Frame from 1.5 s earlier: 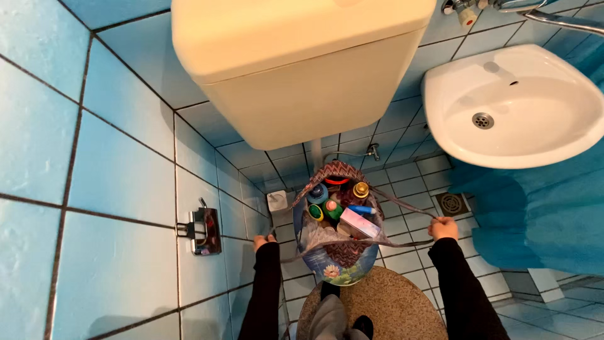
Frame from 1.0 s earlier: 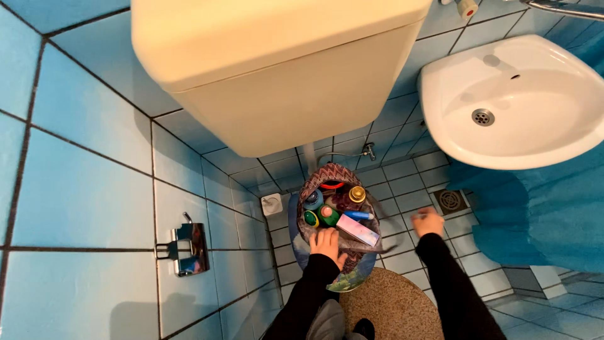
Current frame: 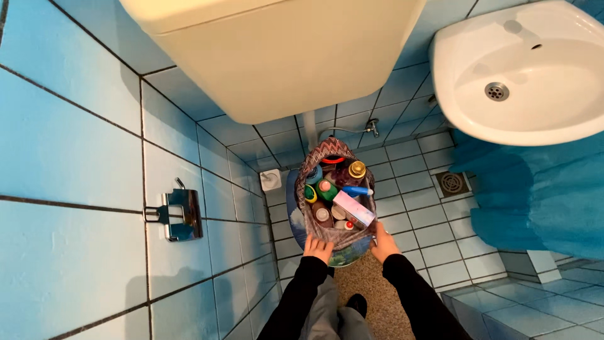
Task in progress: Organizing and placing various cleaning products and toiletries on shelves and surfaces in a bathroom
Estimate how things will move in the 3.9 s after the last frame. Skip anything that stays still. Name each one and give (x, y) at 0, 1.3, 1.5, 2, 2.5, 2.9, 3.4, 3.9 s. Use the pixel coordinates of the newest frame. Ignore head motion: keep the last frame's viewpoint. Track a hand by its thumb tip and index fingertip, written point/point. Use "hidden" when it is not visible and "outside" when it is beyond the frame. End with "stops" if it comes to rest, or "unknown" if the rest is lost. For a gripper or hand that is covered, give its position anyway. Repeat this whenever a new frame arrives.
left hand: (331, 250)/(328, 249) (315, 181)/(309, 169) (316, 184)/(313, 171) (304, 175)/(304, 170) (300, 165)/(302, 170) (299, 190)/(297, 195) (302, 191)/(300, 192) (301, 203)/(295, 203)
right hand: (372, 241)/(373, 230) (349, 172)/(348, 169) (343, 175)/(340, 171) (352, 168)/(352, 164) (355, 165)/(348, 146) (354, 161)/(351, 155) (347, 161)/(345, 156) (362, 195)/(358, 189)

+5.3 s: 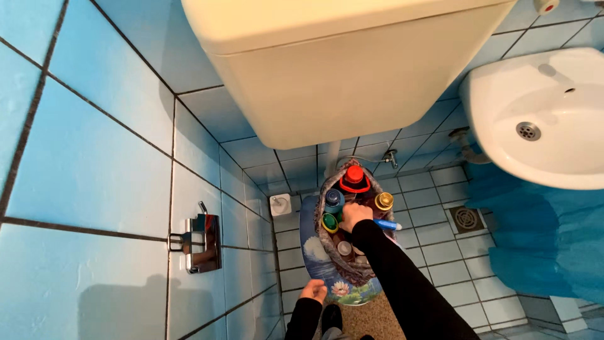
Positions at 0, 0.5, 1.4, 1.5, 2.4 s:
green bottle with pink cap: hidden hidden (358, 208) (363, 204) (571, 246)
left hand: (326, 285)/(325, 280) (326, 286)/(325, 282) (367, 222)/(349, 191) (376, 218)/(354, 184) (550, 266)/(567, 210)
right hand: (340, 225)/(348, 216) (346, 221)/(349, 215) (357, 207)/(366, 199) (353, 201)/(373, 192) (503, 327)/(503, 235)

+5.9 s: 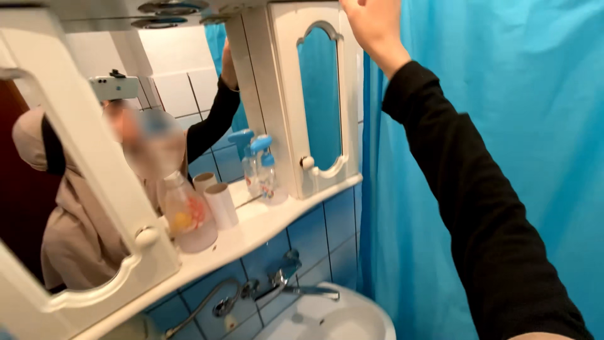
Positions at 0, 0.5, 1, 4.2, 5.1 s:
turquoise shower curtain: (510, 142) (510, 142) (510, 142) (445, 201) (377, 194)

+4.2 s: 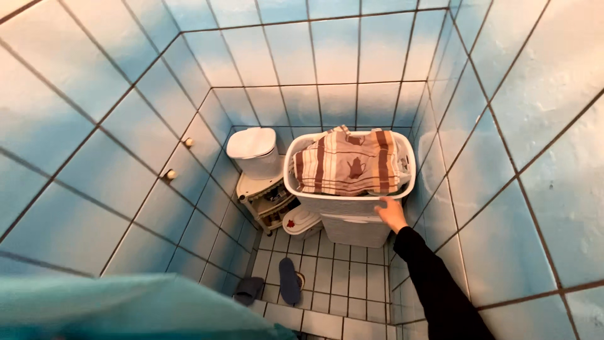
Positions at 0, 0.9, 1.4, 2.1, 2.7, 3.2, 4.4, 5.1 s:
turquoise shower curtain: (123, 307) (75, 284) (53, 242) (189, 200) stops
left hand: outside/(26, 319) outside outside/(22, 302) outside outside outside outside outside
right hand: (374, 205)/(380, 196) (380, 194)/(380, 186) (364, 225)/(361, 219) outside outside outside outside outside

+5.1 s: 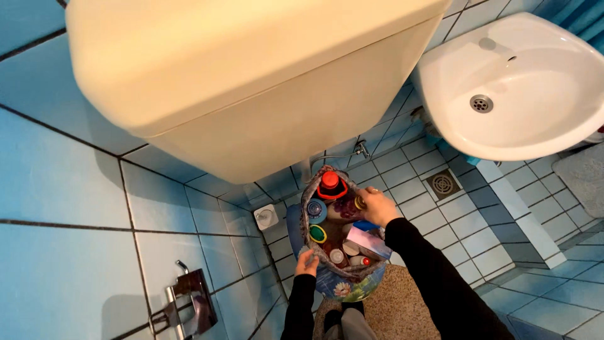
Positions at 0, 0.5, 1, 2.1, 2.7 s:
purple floral bottle with gold cap: (347, 208) (344, 206) (345, 207) (447, 293) outside
left hand: (318, 254)/(313, 247) (309, 261)/(309, 255) (299, 269)/(299, 263) (408, 273)/(436, 296) outside
right hand: (366, 210)/(358, 191) (357, 204)/(356, 197) (358, 203)/(359, 197) outside outside

